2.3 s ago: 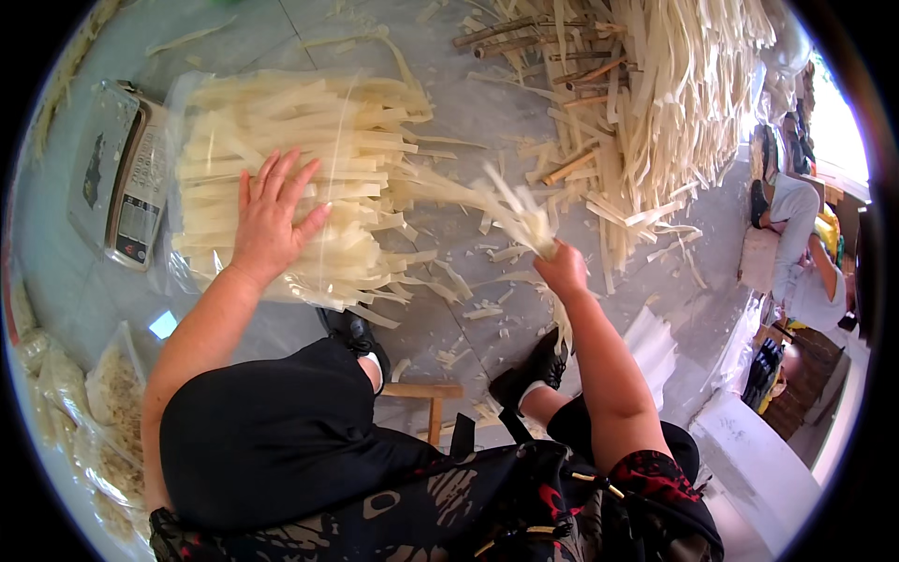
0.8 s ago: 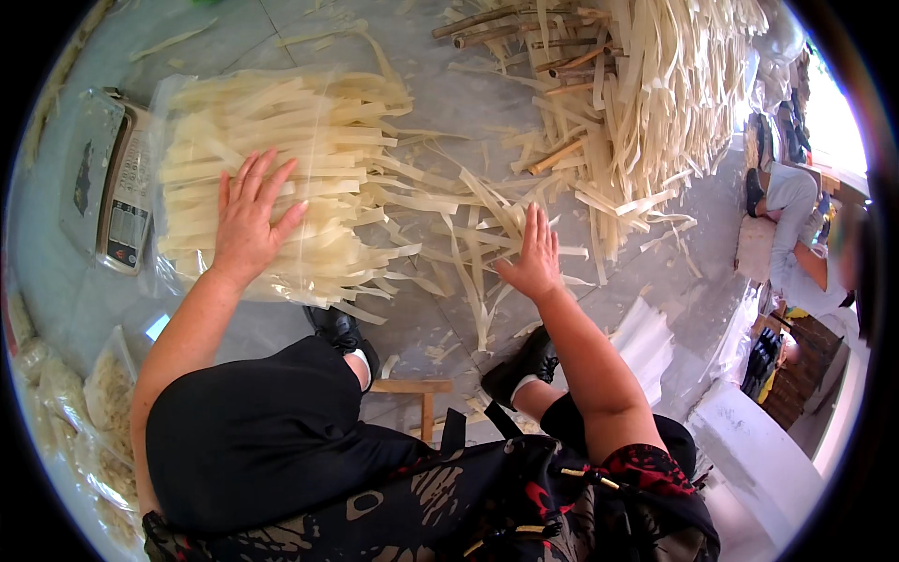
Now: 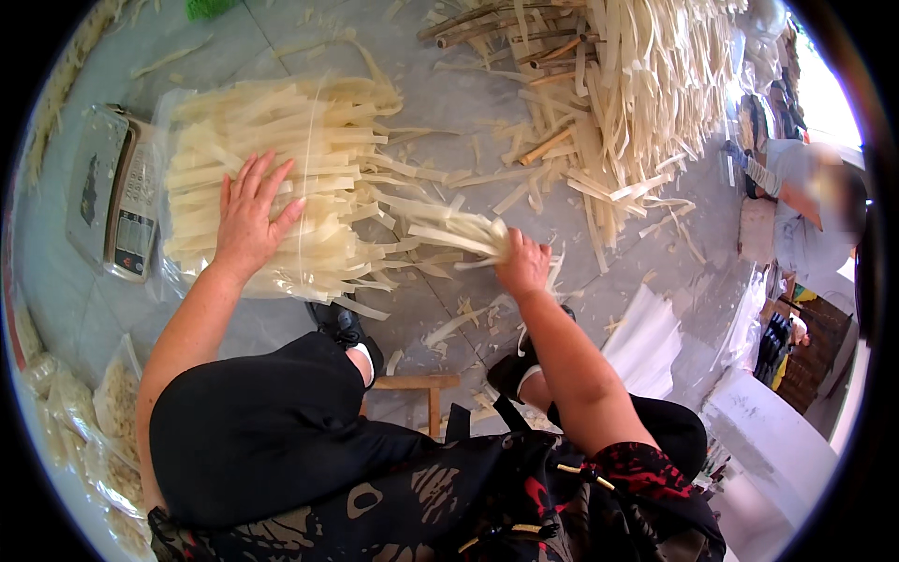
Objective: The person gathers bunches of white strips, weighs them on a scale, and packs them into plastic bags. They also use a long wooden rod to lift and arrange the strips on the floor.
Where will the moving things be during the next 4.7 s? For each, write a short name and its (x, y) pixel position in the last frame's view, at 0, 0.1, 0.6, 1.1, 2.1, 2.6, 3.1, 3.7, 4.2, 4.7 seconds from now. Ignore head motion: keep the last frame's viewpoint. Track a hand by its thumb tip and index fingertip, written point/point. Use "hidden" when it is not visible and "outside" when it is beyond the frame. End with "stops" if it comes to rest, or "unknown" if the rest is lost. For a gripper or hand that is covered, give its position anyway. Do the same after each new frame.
small bunch of white strips: (471, 235) (474, 233) (614, 193) (630, 401) (729, 341) (690, 425) (694, 334) (604, 305) (609, 388) (573, 426)
left hand: (297, 204)/(286, 163) (292, 201)/(283, 161) (543, 273)/(497, 176) unknown
right hand: (502, 260)/(509, 230) (505, 255)/(511, 246) (597, 245)/(599, 222) (594, 428)/(595, 416) (649, 432)/(632, 390) (634, 487)/(582, 431) (662, 386)/(628, 347) (589, 361)/(573, 297) (841, 231)/(832, 164) (732, 326)/(709, 200)

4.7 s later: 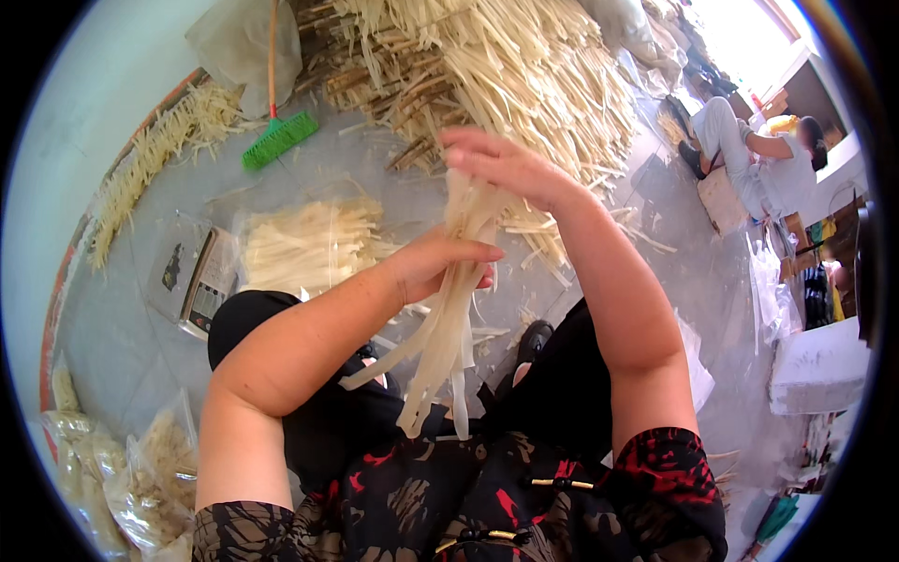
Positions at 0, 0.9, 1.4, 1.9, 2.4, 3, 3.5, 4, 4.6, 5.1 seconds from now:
clear plastic bag of white strips: (309, 253) (309, 253) (309, 253) (309, 253) (309, 253) (309, 253) (309, 253) (309, 253) (291, 265) (290, 266)
small bunch of white strips: (457, 274) (251, 219) (272, 217) (368, 206) (399, 216) (385, 194) (436, 225) (418, 175) (402, 224) (368, 234)
few long white strips: hidden (542, 231) (556, 239) (519, 157) (523, 238) (581, 127) hidden hidden hidden hidden
left hand: (499, 257)/(499, 243) (226, 143)/(224, 138) (261, 146)/(250, 144) (377, 163)/(371, 168) (403, 146)/(421, 150) (392, 138)/(398, 142) (448, 180)/(466, 177) (432, 133)/(437, 120) (341, 272)/(324, 266) (327, 273)/(324, 270)
right hand: (453, 160)/(446, 144) (465, 302)/(466, 307) (558, 244)/(555, 242) (513, 156)/(514, 163) (444, 227)/(435, 215) (547, 107)/(526, 94) (461, 225)/(440, 147) (404, 206)/(423, 137) (399, 239)/(400, 230) (364, 249)/(359, 233)

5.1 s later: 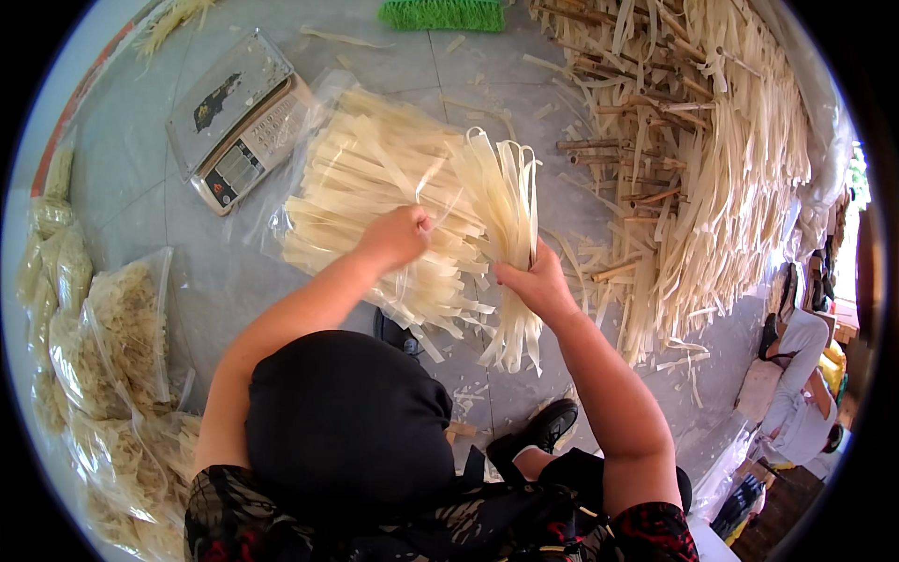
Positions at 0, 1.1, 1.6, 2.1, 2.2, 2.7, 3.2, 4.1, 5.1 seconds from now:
clear plastic bag of white strips: (377, 194) (413, 190) (394, 202) stops
small bunch of white strips: (513, 246) (387, 204) hidden hidden hidden hidden hidden hidden hidden
long wooden rod: hidden hidden hidden (769, 95) (782, 121) (774, 224) (710, 304) (784, 444) (602, 340)
large bunch of folded white strips: hidden hidden hidden hidden (756, 174) (773, 240) (757, 311) (753, 463) (602, 340)
left hand: (421, 238)/(419, 228) (409, 243)/(417, 234) (379, 224)/(385, 204) (379, 222)/(383, 217) (379, 221)/(381, 217) (404, 166)/(411, 157) (632, 351)/(615, 346) (398, 305)/(383, 298) (501, 236)/(515, 225)
right hand: (498, 267)/(499, 230) (365, 247)/(361, 205) (679, 115)/(673, 108) (751, 73)/(749, 78) (763, 115)/(768, 125) (724, 238)/(725, 237) (563, 379)/(569, 376) unknown

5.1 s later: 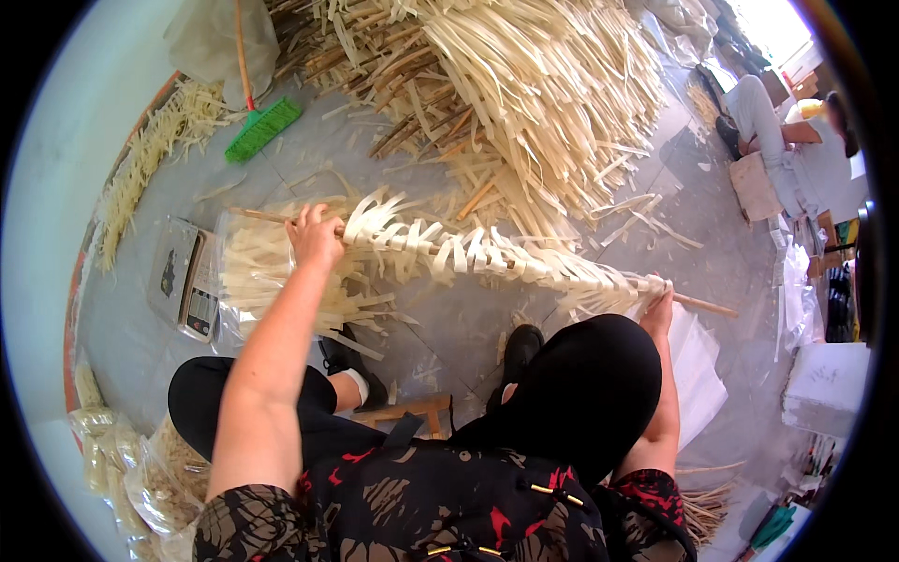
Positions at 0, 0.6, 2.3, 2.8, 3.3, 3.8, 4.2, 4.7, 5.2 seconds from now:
long wooden rod: (485, 256) (485, 251) (482, 270) (530, 304) (578, 337) (572, 345) (564, 355) (627, 422) (661, 470)
large bunch of folded white strips: (485, 256) (488, 256) (447, 280) (458, 277) (457, 277) (462, 282) (433, 265) (476, 258) (435, 230)
left hand: (337, 240)/(340, 228) (332, 194)/(357, 189) (547, 328)/(560, 311) (546, 306)/(545, 303) (537, 302)/(536, 302) (524, 308)/(522, 311) (486, 290)/(491, 290) (493, 309)/(501, 297) (402, 318)/(406, 307)
right hand: (669, 283)/(653, 272) (668, 281)/(640, 262) (553, 333)/(557, 331) (606, 352)/(617, 353) (671, 396)/(676, 389) (591, 360)/(592, 357) (645, 402)/(650, 401) (597, 408)/(601, 396) (639, 459)/(646, 453)

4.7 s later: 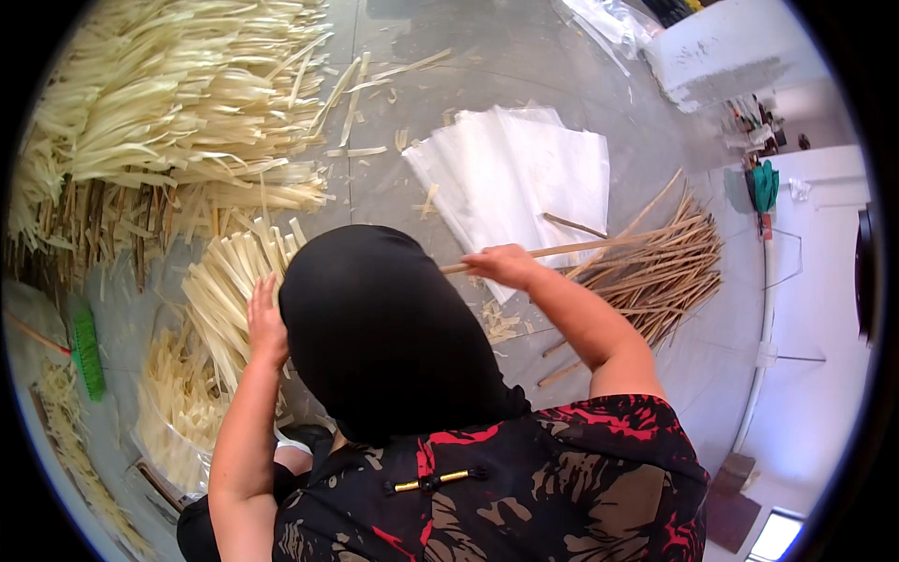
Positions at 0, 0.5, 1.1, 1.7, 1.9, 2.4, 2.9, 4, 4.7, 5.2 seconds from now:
clear plastic bag of white strips: (183, 405) (183, 405) (183, 405) (183, 405) (183, 405) (183, 405) (183, 405) (188, 444) (174, 454) (167, 461)
long wooden rod: (513, 257) (602, 252) hidden hidden hidden hidden hidden hidden hidden hidden
large bunch of folded white strips: (242, 288) (208, 297) (261, 312) (260, 306) (253, 297) (253, 302) (132, 380) (162, 414) (176, 408) (160, 427)
left hand: (294, 305)/(292, 287) (261, 377)/(257, 367) (216, 346)/(205, 343) (244, 317)/(238, 320) (253, 307)/(227, 309) (265, 312)/(234, 306) (152, 418)/(142, 378) (160, 425)/(164, 420) (158, 445)/(155, 442) (155, 443)/(153, 437)
right hand: (472, 274)/(465, 261) (572, 263)/(572, 252) (522, 141)/(512, 134) (222, 298)/(262, 247) (229, 316)/(263, 257) (231, 317)/(244, 275) (155, 402)/(106, 331) (186, 408)/(137, 383) (187, 388)/(152, 390) (175, 425)/(139, 408)

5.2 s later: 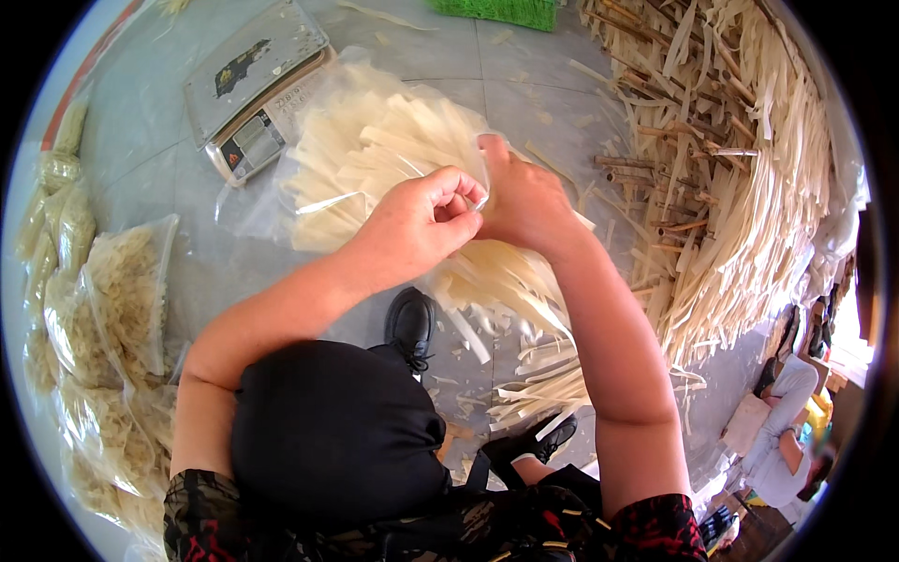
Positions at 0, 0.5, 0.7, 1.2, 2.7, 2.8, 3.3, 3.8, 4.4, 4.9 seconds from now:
clear plastic bag of white strips: (400, 190) (389, 176) (387, 178) (426, 194) (410, 221) (412, 217) (404, 207) (422, 213) stops
large bunch of folded white strips: (457, 183) (451, 179) (426, 147) hidden hidden hidden hidden hidden hidden hidden
thin bunch of loose white strips: (545, 389) (545, 389) (545, 389) (545, 389) (545, 389) (545, 389) (545, 389) (560, 382) (565, 373) (577, 371)
left hand: (472, 219)/(472, 203) (472, 212)/(477, 203) (469, 195)/(476, 181) (312, 161)/(322, 166) (280, 184)/(316, 194) (276, 172)/(311, 185) (292, 154)/(288, 131) (362, 192)/(375, 180) (380, 199)/(390, 190) (543, 198)/(567, 164)
right hand: (469, 232)/(485, 142) (524, 240)/(537, 175) (491, 199)/(504, 135) (554, 213)/(560, 193) (553, 246)/(530, 242) (537, 247)/(514, 238) (577, 300)/(595, 276) (574, 387)/(597, 373) (548, 374)/(601, 366) (570, 367)/(610, 352)

